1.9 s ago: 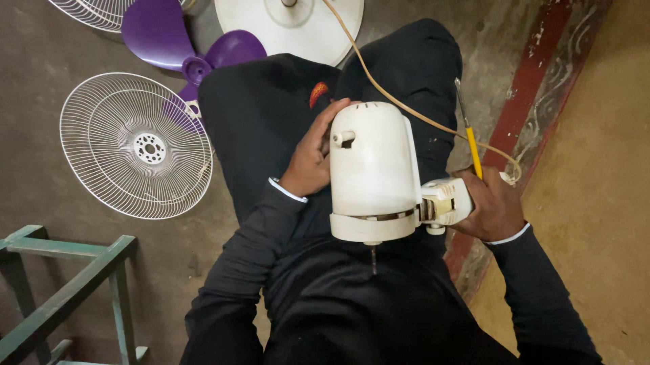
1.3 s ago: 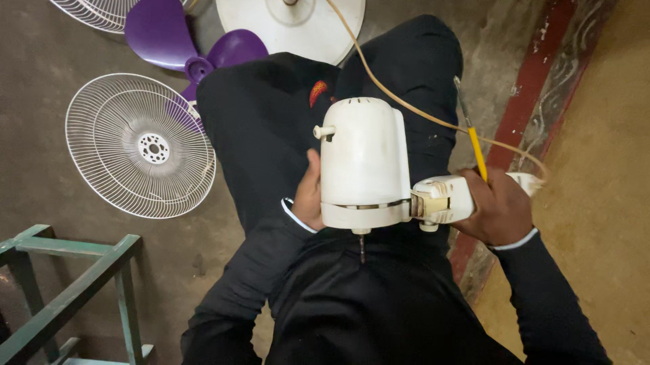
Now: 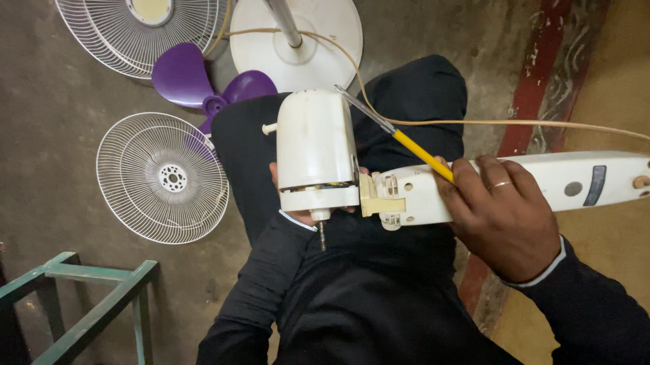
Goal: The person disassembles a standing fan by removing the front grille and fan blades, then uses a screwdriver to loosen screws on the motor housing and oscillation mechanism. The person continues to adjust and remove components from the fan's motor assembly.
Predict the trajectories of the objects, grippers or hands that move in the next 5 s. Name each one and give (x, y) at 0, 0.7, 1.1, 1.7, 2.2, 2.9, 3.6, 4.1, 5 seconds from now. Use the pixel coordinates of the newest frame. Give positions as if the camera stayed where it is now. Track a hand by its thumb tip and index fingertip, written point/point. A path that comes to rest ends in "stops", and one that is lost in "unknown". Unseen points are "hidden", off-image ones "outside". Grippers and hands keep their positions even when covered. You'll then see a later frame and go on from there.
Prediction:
white fan motor assembly with neck and cord: (340, 172) (347, 165) (341, 167) (348, 164) (300, 207) (263, 227) (263, 226) (263, 226) (297, 220)
yellow screwdriver with green handle: (418, 152) (427, 140) (426, 149) (427, 147) (367, 183) (312, 197) (317, 195) (322, 188) (433, 188)
small white tilt-locking knob: (391, 226) (397, 221) (396, 224) (398, 228) (355, 261) (314, 264) (315, 262) (314, 260) (351, 255)
left hand: (265, 163)/(334, 132) (276, 154)/(341, 135) (273, 161)/(334, 135) (284, 155)/(347, 142) (229, 199)/(281, 170) (203, 231)/(246, 192) (205, 230)/(250, 193) (210, 230)/(255, 197) (231, 233)/(265, 206)
right hand: (454, 195)/(447, 168) (452, 202)/(458, 162) (458, 201)/(455, 167) (466, 234)/(462, 173) (418, 254)/(395, 200) (354, 251)/(324, 205) (354, 249)/(329, 203) (352, 249)/(331, 198) (492, 203)/(454, 180)

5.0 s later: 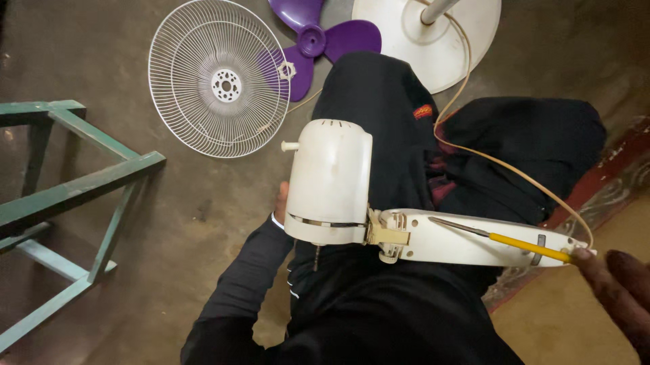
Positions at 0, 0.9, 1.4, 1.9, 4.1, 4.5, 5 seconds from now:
white fan motor assembly with neck and cord: (348, 201) (354, 199) (356, 197) (358, 195) (357, 208) (356, 208) (363, 208)
yellow screwdriver with green handle: (528, 246) (514, 247) (519, 233) (508, 201) (497, 238) (492, 227) (511, 215)
small white tilt-locking knob: (388, 259) (394, 256) (396, 253) (397, 251) (396, 261) (395, 263) (401, 263)
left hand: (282, 182)/(321, 171) (287, 182)/(328, 175) (288, 182)/(329, 172) (290, 181)/(330, 172) (290, 203)/(339, 181) (289, 203)/(341, 178) (294, 205)/(338, 186)
right hand: (586, 290)/(562, 252) (524, 283)/(495, 252) (498, 247)/(492, 234) (511, 204)/(556, 179) (551, 239)/(586, 263) (551, 213)/(550, 183) (585, 205)/(580, 188)

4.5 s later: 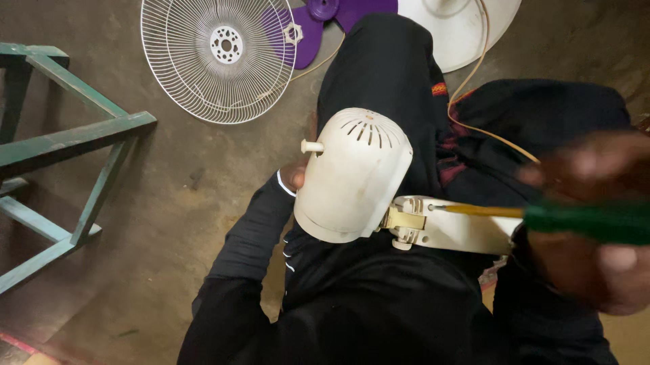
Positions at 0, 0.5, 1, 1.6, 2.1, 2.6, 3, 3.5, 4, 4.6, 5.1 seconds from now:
white fan motor assembly with neck and cord: (366, 188) (369, 188) (367, 182) (356, 190) (355, 187) (362, 174) (369, 170) (374, 162) (406, 180) (405, 184) (417, 195)
yellow screwdriver with green handle: (523, 213) (531, 203) (635, 208) (646, 173) outside (580, 192) (506, 183) (551, 185) (551, 185) hidden hidden
small white tilt-locking knob: (402, 245) (405, 245) (401, 238) (387, 244) (387, 243) (392, 233) (397, 231) (402, 226) (448, 247) (447, 243) (452, 245)
left hand: (297, 178)/(350, 155) (299, 181)/(344, 163) (297, 165)/(341, 157) (281, 174)/(321, 158) (284, 164)/(321, 140) (344, 186)/(358, 137) (360, 182)/(364, 125) (342, 164)/(360, 109) (335, 158)/(382, 141) (328, 173)/(379, 152) (338, 191)/(397, 157)
right hand: (593, 201)/(591, 170) (610, 196)/(604, 179) (616, 185)/(598, 178) (641, 196)/(616, 188) (630, 204)/(607, 195) (624, 209)/(610, 200) (605, 209)/(594, 205) (644, 253)/(633, 249) (467, 251)/(430, 243) (458, 244)/(429, 244) (462, 243)/(436, 247)

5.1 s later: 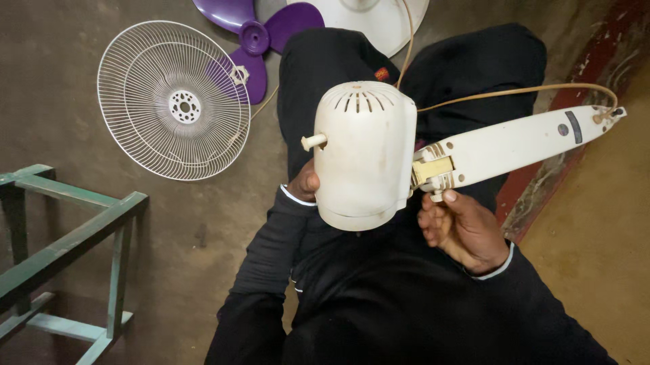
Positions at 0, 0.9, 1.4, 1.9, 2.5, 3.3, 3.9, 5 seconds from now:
white fan motor assembly with neck and cord: (386, 162) (395, 173) (396, 174) (415, 175) (385, 165) (379, 167) stops
small white tilt-locking knob: (441, 197) (440, 201) hidden hidden (433, 197) (428, 197) (429, 199) (423, 201)
left hand: (311, 182)/(359, 138) (323, 197)/(360, 149) (326, 199)/(365, 150) (349, 207)/(381, 142) (318, 186)/(356, 146) (310, 187)/(348, 145) (310, 190)/(346, 150) (309, 183)/(347, 140)
right hand: (449, 192)/(427, 206) (433, 201)/(429, 217) (422, 207)/(430, 221) (428, 197)/(428, 205) (441, 192)/(420, 201) (421, 205)/(433, 200) (421, 202)/(424, 201) (435, 201)/(414, 205)

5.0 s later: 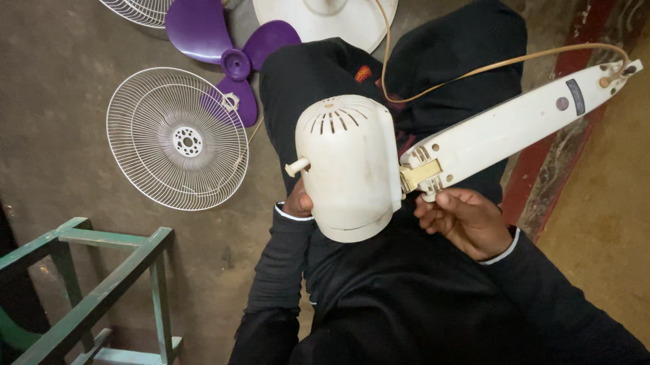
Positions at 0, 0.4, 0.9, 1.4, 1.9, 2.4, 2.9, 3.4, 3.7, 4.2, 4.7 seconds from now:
white fan motor assembly with neck and cord: (373, 172) (373, 172) (372, 173) (373, 173) (371, 174) (371, 173) (368, 173) (363, 175) stops
small white tilt-locking knob: (431, 197) (431, 197) (430, 198) (432, 198) (429, 199) (429, 198) (429, 199) (423, 197) (419, 197) stops
left hand: (307, 203)/(342, 148) (305, 203)/(342, 149) (306, 205)/(339, 147) (305, 205)/(339, 152) (303, 205)/(336, 150) (302, 203)/(338, 150) (301, 202)/(337, 151) (296, 203)/(331, 153) stops
right hand: (442, 195)/(421, 202) (447, 194)/(422, 200) (446, 197)/(421, 200) (446, 197)/(422, 195) (442, 195)/(418, 196) (433, 199)/(415, 193) (425, 201)/(410, 196) (420, 199)/(406, 191) (428, 196)/(408, 197) (423, 198)/(406, 197) (420, 199)/(406, 194)

